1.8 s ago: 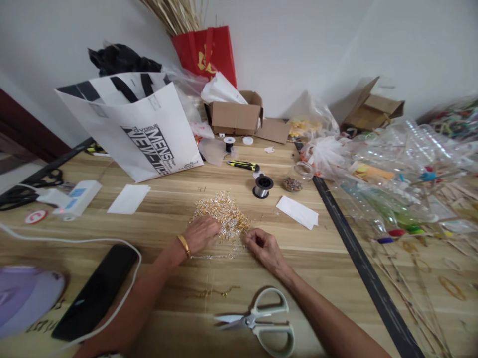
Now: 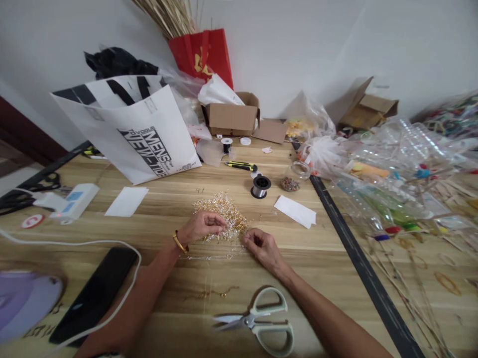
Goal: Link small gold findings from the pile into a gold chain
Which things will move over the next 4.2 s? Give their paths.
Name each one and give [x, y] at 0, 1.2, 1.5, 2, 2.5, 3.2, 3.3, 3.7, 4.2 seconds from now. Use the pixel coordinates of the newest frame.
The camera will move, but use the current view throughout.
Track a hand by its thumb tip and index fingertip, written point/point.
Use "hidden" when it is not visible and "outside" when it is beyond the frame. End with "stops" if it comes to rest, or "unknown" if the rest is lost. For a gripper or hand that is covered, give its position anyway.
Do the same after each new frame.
small gold finding: [226, 228] [199, 203] hidden hidden hidden hidden hidden hidden hidden
left hand: [225, 230]/[227, 227] [202, 202]/[199, 210] [170, 202]/[171, 205] [229, 229]/[228, 232] [227, 234]/[224, 238] [236, 232]/[234, 236] [236, 232]/[234, 236] [235, 230]/[233, 234] [242, 228]/[244, 228]

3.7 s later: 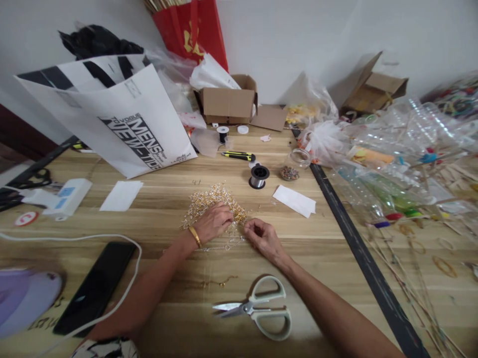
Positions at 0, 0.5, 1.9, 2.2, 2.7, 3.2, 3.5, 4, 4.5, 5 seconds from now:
left hand: [233, 222]/[231, 226] [240, 220]/[242, 219] [234, 212]/[234, 211] [233, 212]/[232, 210] [230, 212]/[225, 213] [228, 213]/[225, 214] [229, 211]/[223, 213] [231, 214]/[227, 209] [232, 214]/[230, 213] [233, 216]/[229, 217]

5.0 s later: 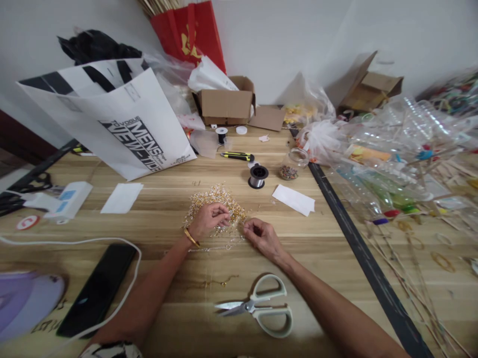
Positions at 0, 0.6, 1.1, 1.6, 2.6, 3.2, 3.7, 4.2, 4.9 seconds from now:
left hand: [232, 216]/[229, 217] [229, 220]/[229, 219] [229, 222]/[228, 220] [230, 216]/[227, 214] [229, 221]/[231, 224] [226, 224]/[226, 229] [226, 223]/[226, 228] [234, 223]/[234, 226] [234, 224]/[232, 228]

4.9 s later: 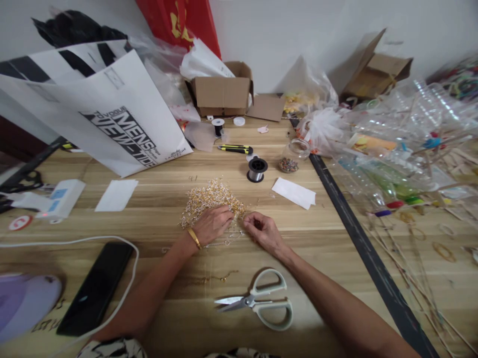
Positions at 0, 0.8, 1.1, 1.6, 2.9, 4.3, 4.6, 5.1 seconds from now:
small gold finding: hidden hidden hidden hidden [241, 220] [234, 219] [234, 218] [219, 206]
left hand: [232, 219]/[231, 223] [232, 220]/[230, 224] [232, 220]/[230, 224] [232, 221]/[232, 224] [240, 221]/[241, 223] [230, 220]/[236, 221] [231, 223]/[237, 220] [216, 208]/[221, 207]

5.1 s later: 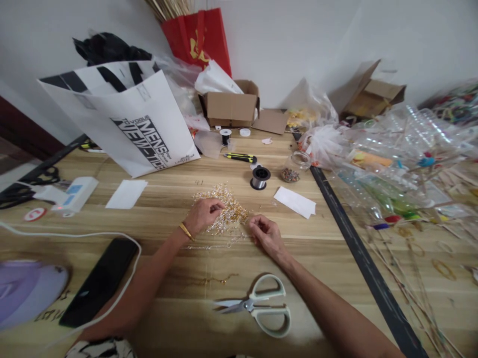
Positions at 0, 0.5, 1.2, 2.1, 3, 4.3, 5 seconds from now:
short gold chain: [249, 222] [248, 222] [247, 224] [243, 229] stops
small gold finding: [223, 209] [223, 214] [235, 221] [241, 228] stops
left hand: [221, 211]/[225, 210] [220, 216]/[224, 217] [235, 221]/[235, 227] [246, 228]/[245, 236] [245, 231]/[244, 233] [243, 226]/[242, 230] [245, 230]/[245, 234]
right hand: [250, 224]/[251, 228] [249, 224]/[251, 228] [248, 226]/[249, 229] [246, 233]/[241, 233] [245, 234]/[240, 231] [248, 231]/[244, 232] [248, 231]/[245, 231]

